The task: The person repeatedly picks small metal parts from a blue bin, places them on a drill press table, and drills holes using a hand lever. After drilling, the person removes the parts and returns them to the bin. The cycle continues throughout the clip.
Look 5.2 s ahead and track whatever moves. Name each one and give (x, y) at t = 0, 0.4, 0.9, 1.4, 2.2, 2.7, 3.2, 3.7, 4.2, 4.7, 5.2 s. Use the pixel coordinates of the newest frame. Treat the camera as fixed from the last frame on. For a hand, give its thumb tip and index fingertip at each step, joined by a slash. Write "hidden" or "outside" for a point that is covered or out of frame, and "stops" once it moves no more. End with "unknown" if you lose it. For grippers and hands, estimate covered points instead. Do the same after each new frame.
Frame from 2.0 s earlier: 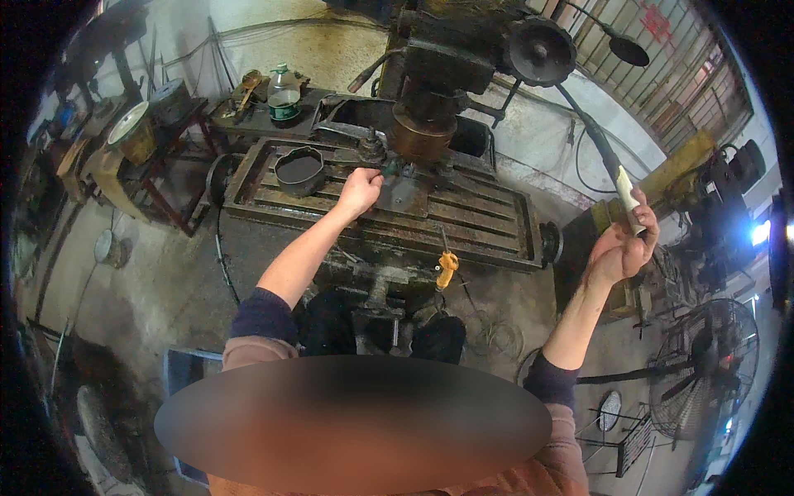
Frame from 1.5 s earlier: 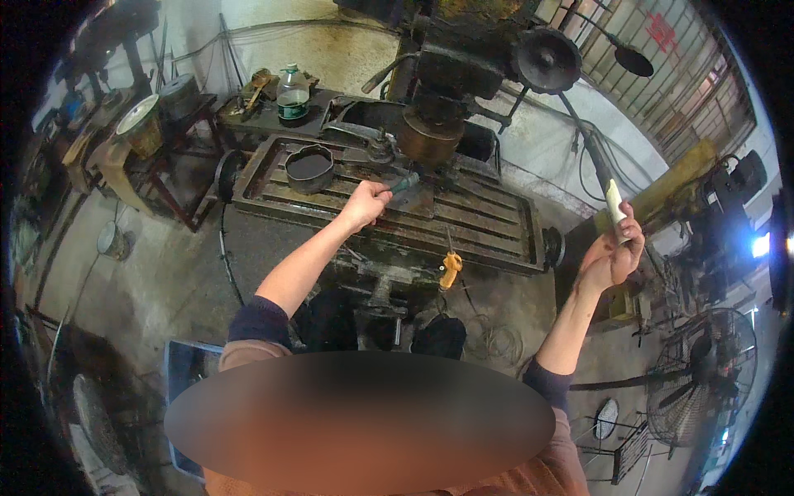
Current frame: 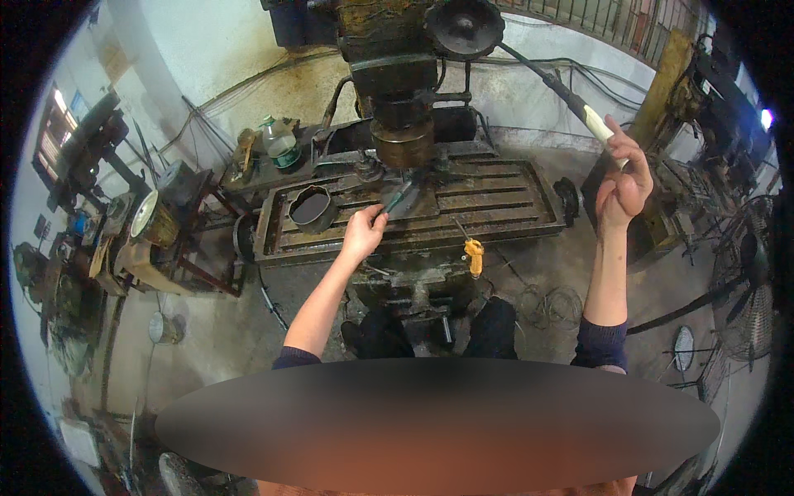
green-handled brush: (396, 201) (407, 196) (407, 186) (399, 186) (310, 202) (308, 214) stops
yellow air blow gun: (474, 252) (474, 252) (474, 252) (474, 252) (474, 252) (491, 247) (435, 205) (473, 221) (479, 278) (478, 292) (471, 306)
drill press feed lever with white grip: (577, 105) (574, 91) (575, 60) (585, 9) (579, 6) stops
left hand: (387, 214)/(383, 206) (399, 211)/(396, 203) (403, 200)/(400, 193) (393, 200)/(390, 198) (311, 228)/(301, 215) (251, 320)/(241, 311) (242, 390)/(234, 386) (297, 414)/(290, 410) (313, 411)/(307, 407) (315, 418)/(313, 413) (306, 408)/(296, 408)
right hand: (624, 175)/(616, 155) (641, 155)/(636, 131) (662, 87)/(657, 94) (659, 2)/outside (517, 254)/(514, 244) (490, 265)/(490, 241) (457, 223)/(466, 215) (495, 230)/(503, 227) (509, 296)/(506, 292) (504, 311)/(500, 303) (495, 325)/(491, 317)

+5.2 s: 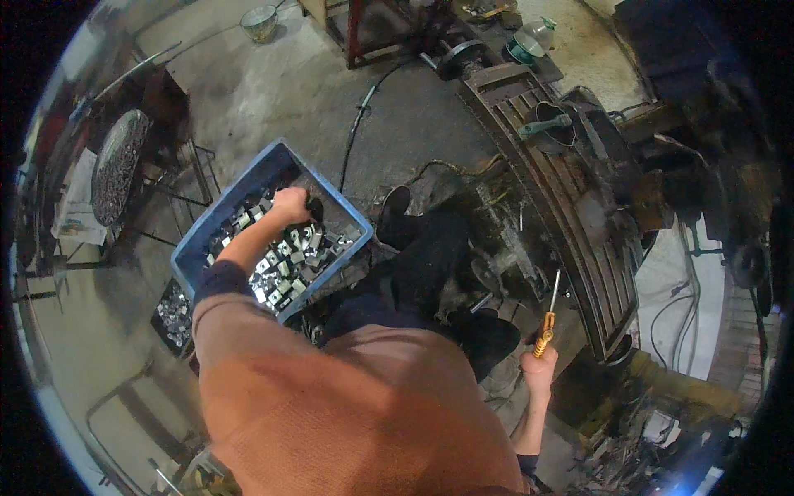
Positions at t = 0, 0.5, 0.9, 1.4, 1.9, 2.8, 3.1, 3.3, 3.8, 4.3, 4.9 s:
yellow air blow gun: (546, 329) (454, 265) (504, 303) (576, 322) (571, 290) (569, 297) stops
drill press feed lever with white grip: (763, 344) (763, 344) (763, 344) (763, 344) (763, 344) (763, 344) hidden (759, 351) (757, 350) (758, 352) (730, 351)
small metal block: (309, 203) (415, 193) (469, 200) (599, 221) (606, 215) (603, 205) stops
left hand: (309, 208)/(300, 197) (417, 180)/(425, 180) (471, 214)/(466, 206) (583, 216)/(585, 215) (588, 211)/(598, 214) (595, 203)/(596, 188) (597, 205)/(595, 193) (595, 203)/(593, 192) (590, 209)/(595, 198) (600, 205)/(601, 194) (595, 203)/(595, 190)
right hand: (526, 352)/(528, 343) (455, 304)/(463, 300) (492, 336)/(491, 326) (549, 342)/(555, 324) (558, 299)/(563, 291) (617, 392)/(627, 377) unknown

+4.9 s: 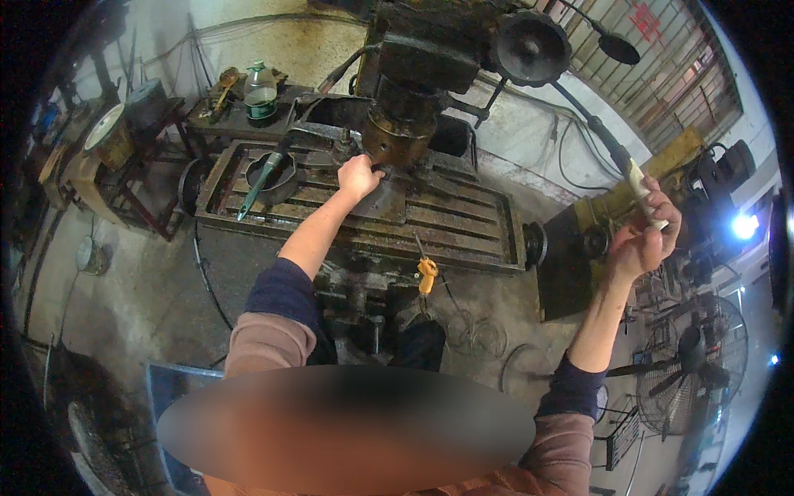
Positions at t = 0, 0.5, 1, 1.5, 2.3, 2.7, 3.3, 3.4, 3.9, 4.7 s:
yellow air blow gun: (427, 270) (427, 270) (427, 270) (427, 270) (427, 270) (427, 270) (427, 270) (427, 270) (427, 270) (462, 259)
drill press feed lever with white grip: (617, 150) (606, 167) (595, 169) (584, 173) (584, 172) (594, 162) (610, 151) (615, 149) (639, 104) (654, 98)
small metal block: hidden hidden hidden hidden hidden (214, 401) (196, 284) (227, 273) (267, 265) (263, 298)
left hand: (381, 175)/(372, 166) (381, 176)/(371, 169) (317, 214)/(318, 204) (177, 366)/(175, 361) (238, 415)/(230, 405) (224, 405)/(220, 401) (184, 277)/(190, 279) (215, 261)/(220, 263) (260, 260)/(261, 258) (256, 281)/(261, 286)
right hand: (650, 226)/(652, 216) (625, 241)/(634, 233) (608, 251)/(618, 242) (595, 255)/(602, 249) (596, 255)/(602, 247) (608, 249)/(618, 239) (648, 215)/(647, 212) (660, 203)/(653, 203) (705, 168)/(700, 140) (452, 289)/(451, 259)

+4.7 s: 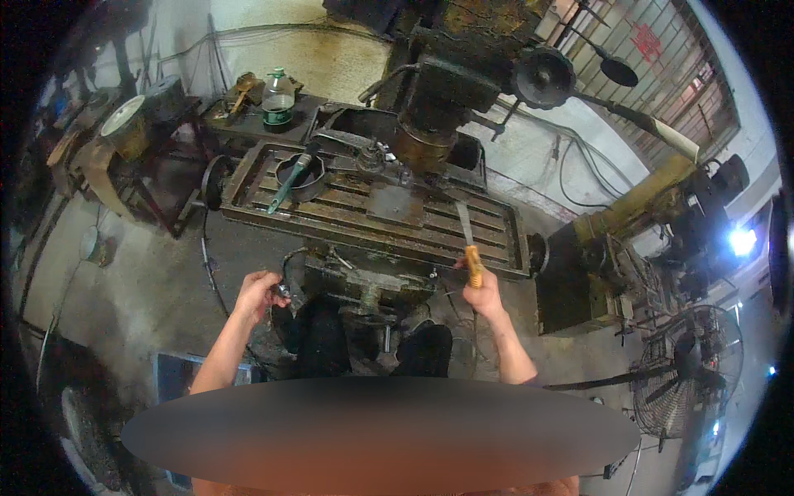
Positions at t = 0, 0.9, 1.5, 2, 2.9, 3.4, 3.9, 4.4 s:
yellow air blow gun: (473, 260) (427, 318) (440, 274) stops
drill press feed lever with white grip: (643, 120) (643, 120) (643, 120) (643, 120) (617, 160) (613, 167) (600, 173) (599, 169)
small metal block: (283, 291) (347, 262) (394, 183) (403, 179) (400, 179) stops
left hand: (278, 274)/(281, 280) (349, 252)/(345, 256) (385, 197)/(387, 188) (401, 187)/(395, 177) (399, 182)/(389, 180) (401, 182)/(391, 177) (402, 183)/(390, 181) (394, 182)/(389, 173)
right hand: (463, 288)/(462, 260) (446, 334)/(445, 327) (437, 293)/(440, 288) (510, 303)/(506, 292) (642, 221)/(650, 208) (632, 226)/(641, 217) (619, 236)/(628, 228) (617, 233)/(628, 226)

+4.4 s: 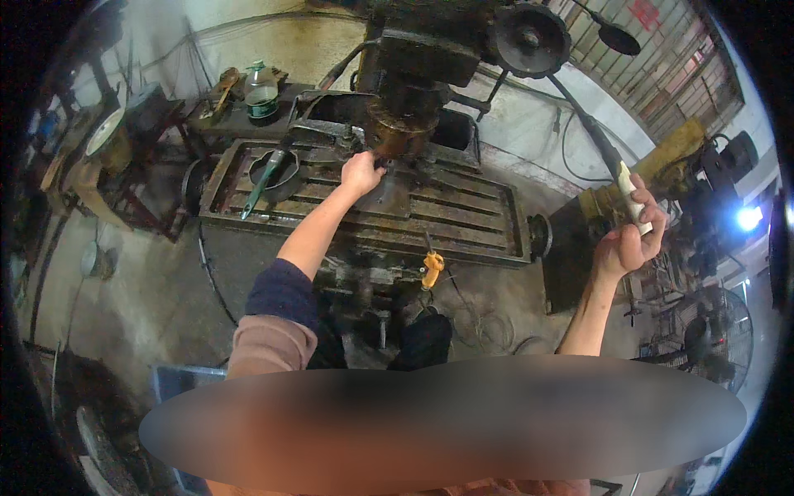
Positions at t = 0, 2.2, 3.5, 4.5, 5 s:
green-handled brush: (267, 176) (397, 197) (362, 190) (378, 183) (344, 174)
drill press feed lever with white grip: (608, 151) (592, 166) (603, 164) hidden hidden
left hand: (382, 169)/(376, 160) (380, 207)/(382, 201) (343, 205)/(339, 191) (365, 196)/(362, 184) (337, 185)/(334, 176)
right hand: (629, 227)/(641, 218) (601, 239)/(609, 235) (608, 228)/(617, 227) (714, 132)/(704, 137) unknown

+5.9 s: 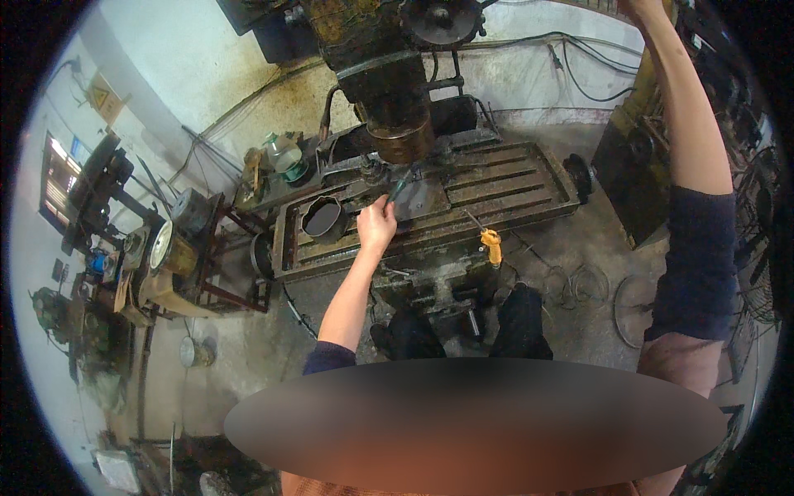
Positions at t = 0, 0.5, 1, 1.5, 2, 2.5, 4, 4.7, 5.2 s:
green-handled brush: (398, 187) (305, 213) (308, 226) stops
yellow air blow gun: (490, 242) (490, 242) (491, 241) (494, 253) (438, 194) (512, 205) (445, 362) (502, 281) (497, 227)
small metal block: hidden hidden hidden hidden hidden hidden (318, 392) (398, 267) (402, 230)
left hand: (391, 203)/(385, 196) (303, 243)/(295, 233) (304, 257)/(291, 244) (406, 287)/(409, 281) (358, 316)/(360, 310) (309, 429)/(309, 426) (307, 385)/(310, 380) (392, 263)/(399, 258) (397, 226)/(394, 229)
right hand: outside (636, 21)/outside (493, 263)/(489, 254) (506, 280)/(499, 253) (453, 211)/(464, 203) (534, 223)/(539, 225) (471, 373)/(458, 363) (526, 308)/(508, 301) (502, 251)/(485, 236)

